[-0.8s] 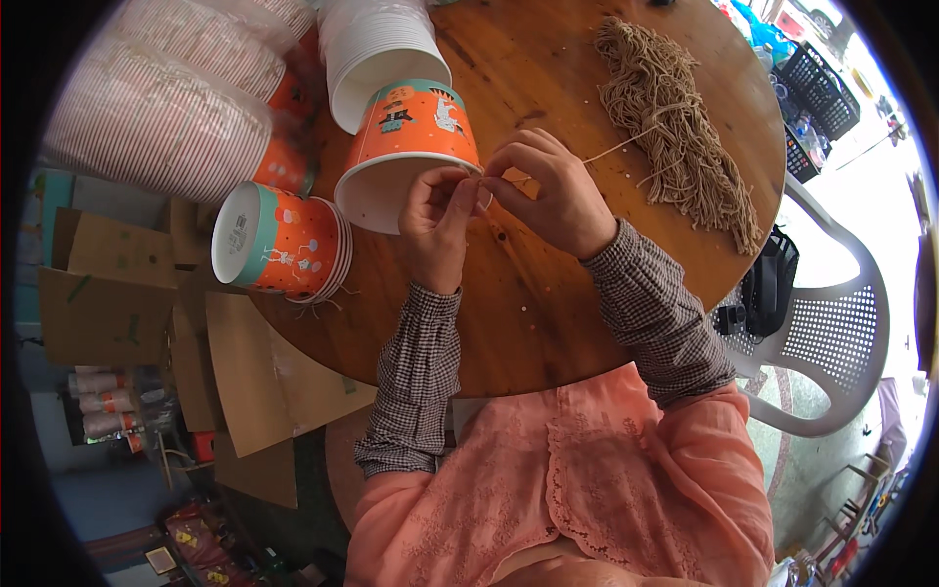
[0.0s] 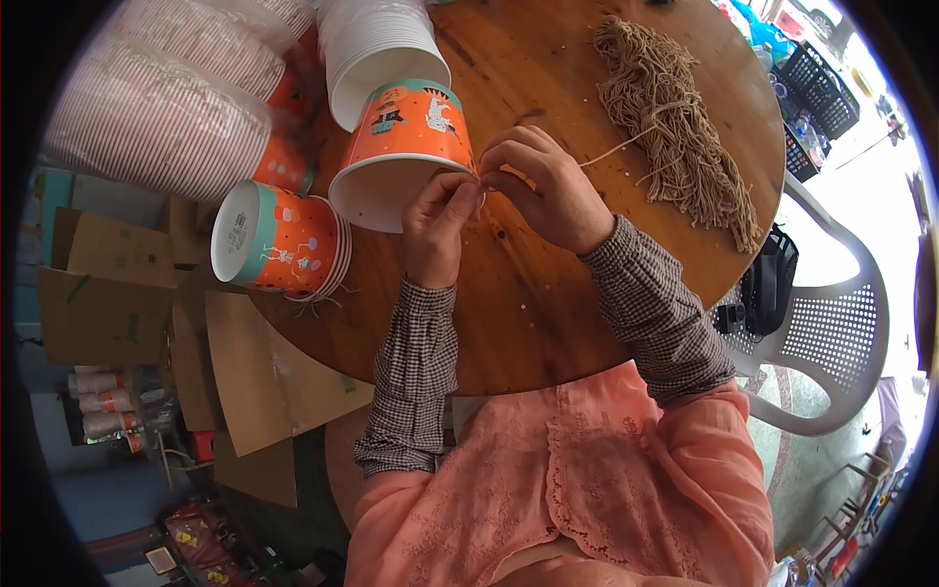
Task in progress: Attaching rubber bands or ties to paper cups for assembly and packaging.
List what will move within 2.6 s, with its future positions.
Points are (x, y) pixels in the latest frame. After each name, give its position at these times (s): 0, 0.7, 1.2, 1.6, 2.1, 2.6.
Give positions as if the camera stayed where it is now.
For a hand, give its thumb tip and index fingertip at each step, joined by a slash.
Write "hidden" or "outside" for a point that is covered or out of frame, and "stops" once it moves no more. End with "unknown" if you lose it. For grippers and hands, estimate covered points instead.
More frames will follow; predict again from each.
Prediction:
orange printed paper cup with teal band: (403, 151) (391, 160) (396, 157) (388, 159) (385, 154) (380, 149)
single strand of tan twine: (484, 183) (478, 186) (487, 186) (480, 174) stops
left hand: (472, 183)/(480, 181) (450, 175)/(470, 168) (472, 179)/(474, 169) (466, 178)/(465, 172) (457, 176)/(458, 177) (439, 177)/(440, 179)
right hand: (494, 182)/(494, 170) (485, 181)/(471, 165) (490, 171)/(485, 166) (491, 169)/(494, 174) (507, 151)/(508, 160) (498, 156)/(504, 165)

